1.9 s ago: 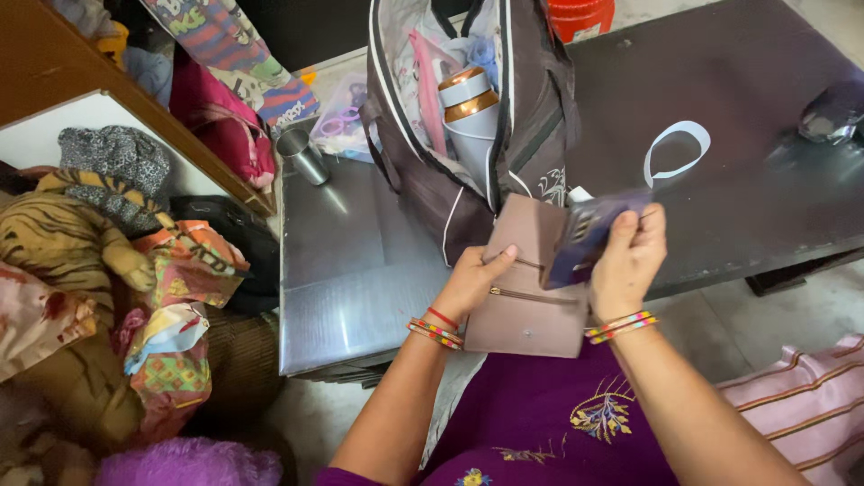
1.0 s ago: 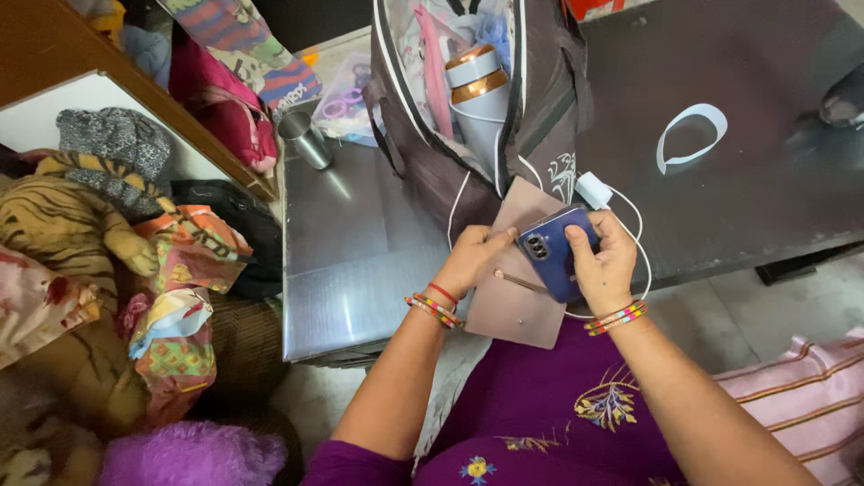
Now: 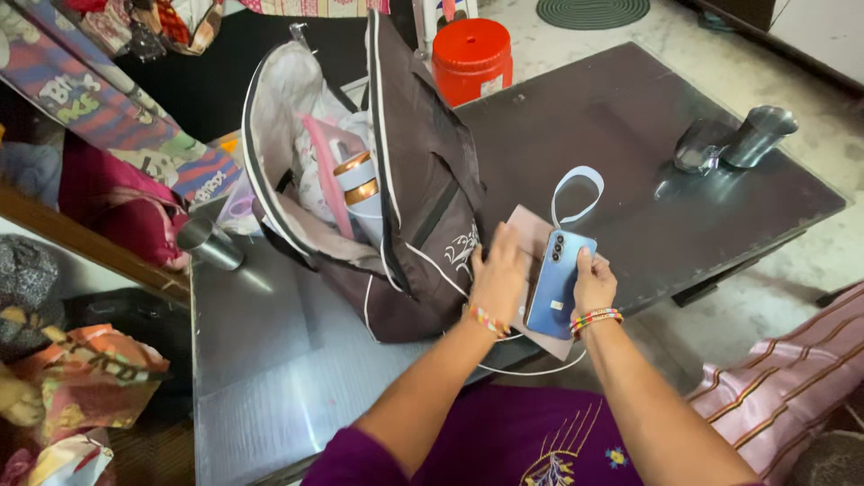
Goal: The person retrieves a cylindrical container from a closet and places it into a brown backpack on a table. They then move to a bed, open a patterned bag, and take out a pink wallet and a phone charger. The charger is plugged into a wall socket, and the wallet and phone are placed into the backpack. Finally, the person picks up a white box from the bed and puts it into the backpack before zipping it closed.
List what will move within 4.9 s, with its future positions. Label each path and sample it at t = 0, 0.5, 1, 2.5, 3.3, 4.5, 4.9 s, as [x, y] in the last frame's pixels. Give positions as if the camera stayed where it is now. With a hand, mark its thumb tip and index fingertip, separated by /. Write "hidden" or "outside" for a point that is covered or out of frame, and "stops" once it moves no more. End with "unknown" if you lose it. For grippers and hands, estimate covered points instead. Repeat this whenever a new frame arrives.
blue smartphone: [559, 283] [558, 283] [550, 246] [533, 277] [540, 308] hidden hidden
pink wallet: [535, 270] [522, 276] [533, 302] [532, 301] [562, 293] [520, 302] [513, 293]
left hand: [517, 271]/[517, 259] [514, 317]/[524, 300] [520, 312]/[526, 311] [494, 301]/[526, 294] [502, 302]/[528, 288] [503, 290]/[524, 277] [523, 301]/[525, 279]
right hand: [587, 247]/[579, 253] [582, 254]/[571, 263] [563, 213]/[561, 222] [522, 270]/[521, 252] [558, 313]/[524, 237] [557, 299]/[557, 285] [536, 307]/[529, 293]

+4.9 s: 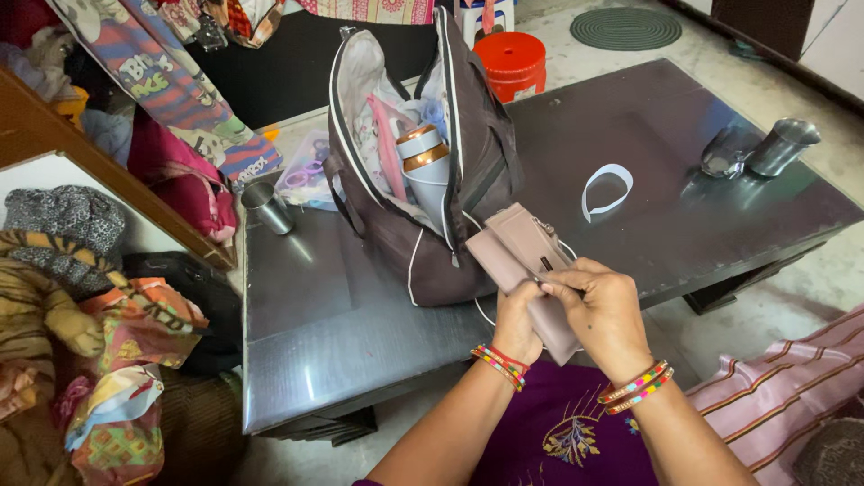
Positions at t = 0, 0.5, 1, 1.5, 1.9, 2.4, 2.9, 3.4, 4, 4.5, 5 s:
pink wallet: [529, 277] [518, 276] [515, 275] [512, 267] [507, 275] [469, 272] [400, 110] [396, 146] [401, 147] [392, 151] [332, 81]
brown zippered bag with white piping: [425, 162] [425, 162] [425, 162] [425, 162] [425, 162] [425, 162] [456, 214] [455, 188] [455, 177] [444, 178] [435, 177]
left hand: [538, 287]/[540, 268] [484, 259]/[528, 244] [482, 255]/[521, 239] [506, 254]/[515, 240] [479, 254]/[510, 234] [464, 230]/[482, 211] [393, 189]/[371, 145] [377, 198]/[374, 145] [377, 203]/[380, 155] [382, 204]/[384, 157] [381, 231]/[378, 172]
right hand: [551, 286]/[546, 274] [540, 285]/[531, 270] [537, 293]/[525, 278] [523, 306]/[523, 287] [535, 334]/[542, 336] [523, 293]/[523, 247] [435, 148]/[455, 77] [419, 181]/[419, 148] [406, 206]/[413, 182] [407, 212]/[405, 196] [438, 239]/[441, 221]

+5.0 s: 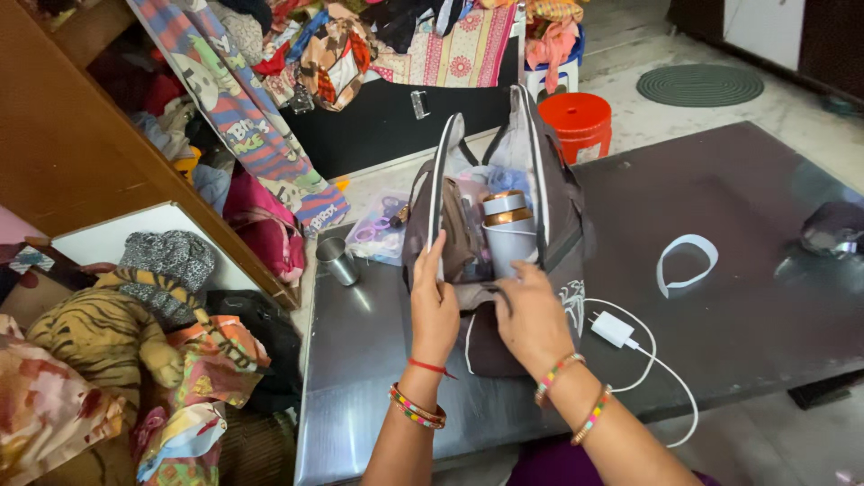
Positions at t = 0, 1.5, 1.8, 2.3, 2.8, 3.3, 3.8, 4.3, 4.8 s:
left hand: [441, 286]/[441, 231] [416, 196]/[410, 184] [422, 219]/[416, 191] [457, 342]/[458, 326] outside [419, 341]/[412, 304] [424, 392]/[406, 348] [443, 480]/[397, 415] outside
right hand: [497, 297]/[500, 280] [511, 233]/[498, 238] [511, 230]/[505, 245] [582, 321]/[581, 325] [509, 374]/[510, 373] [443, 338]/[437, 321] [447, 393]/[429, 356] [500, 466]/[457, 390] outside

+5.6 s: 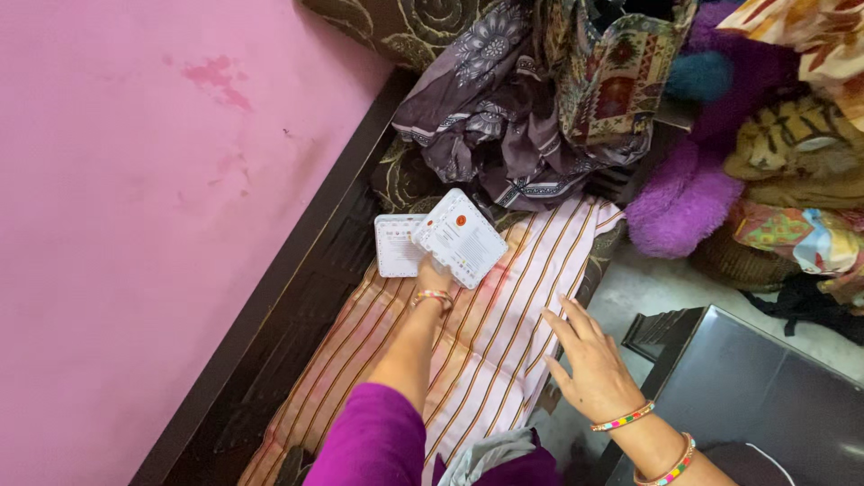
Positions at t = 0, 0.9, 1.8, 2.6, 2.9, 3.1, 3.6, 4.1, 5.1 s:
large white patterned box: [460, 238] [452, 233] outside hidden hidden outside outside outside outside
left hand: [448, 265]/[431, 250] [437, 242]/[399, 231] [694, 477]/[734, 463] outside outside outside outside outside outside
right hand: [549, 361]/[546, 308] [559, 345]/[565, 306] [827, 475]/[814, 436] outside outside outside outside outside outside

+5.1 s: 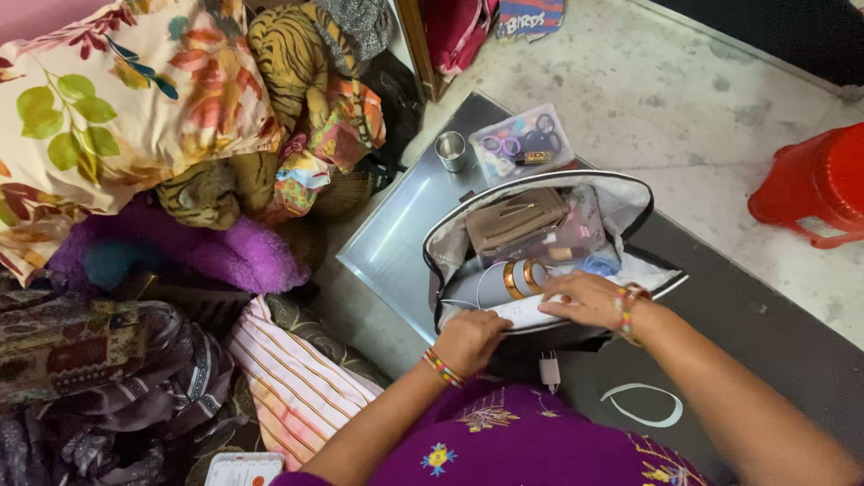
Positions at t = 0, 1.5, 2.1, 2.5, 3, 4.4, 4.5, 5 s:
brown zippered bag with white piping: [547, 270] [527, 273] [530, 276] [536, 274] [531, 273] [509, 288] [507, 292] [500, 291]
left hand: [502, 339]/[507, 331] [516, 312]/[504, 293] [500, 296]/[494, 278] [500, 296]/[491, 277] [500, 298]/[488, 282] [485, 306]/[476, 287] [475, 300]/[467, 286] [391, 300]/[396, 286]
right hand: [550, 325]/[545, 299] [529, 295]/[530, 279] [525, 290]/[523, 279] [661, 242]/[661, 242] [619, 264]/[619, 260] [495, 299]/[490, 291] stops

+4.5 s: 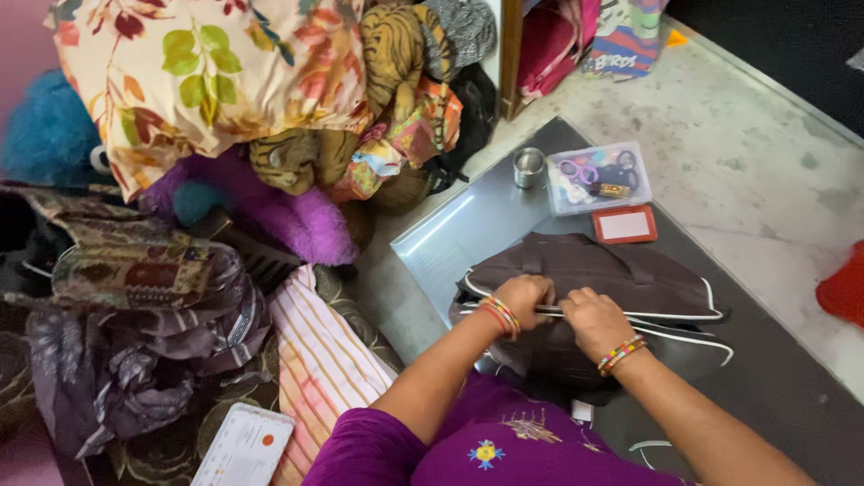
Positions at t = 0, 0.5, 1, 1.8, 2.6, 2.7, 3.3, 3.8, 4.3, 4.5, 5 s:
brown zippered bag with white piping: [587, 313] [576, 312] [575, 306] [596, 310] [639, 308] [650, 301] [668, 287] [677, 282] [682, 288] [678, 288] [681, 300]
left hand: [548, 314]/[542, 298] [452, 296]/[460, 283] [450, 310]/[460, 296] [453, 326]/[458, 302] [513, 263]/[510, 266] [517, 259]/[515, 255] [522, 268]/[520, 266] [548, 231]/[544, 240] [540, 242]/[539, 245] [535, 245]/[530, 253] [537, 246]/[533, 256]
right hand: [574, 319]/[566, 311] [573, 320]/[570, 310] [573, 318]/[570, 308] [583, 324]/[580, 314] [650, 282]/[645, 273] [667, 272]/[663, 264] [681, 283]/[668, 267] [679, 276]/[672, 264] [556, 255]/[546, 230] [558, 252]/[558, 253] [543, 258]/[549, 255]

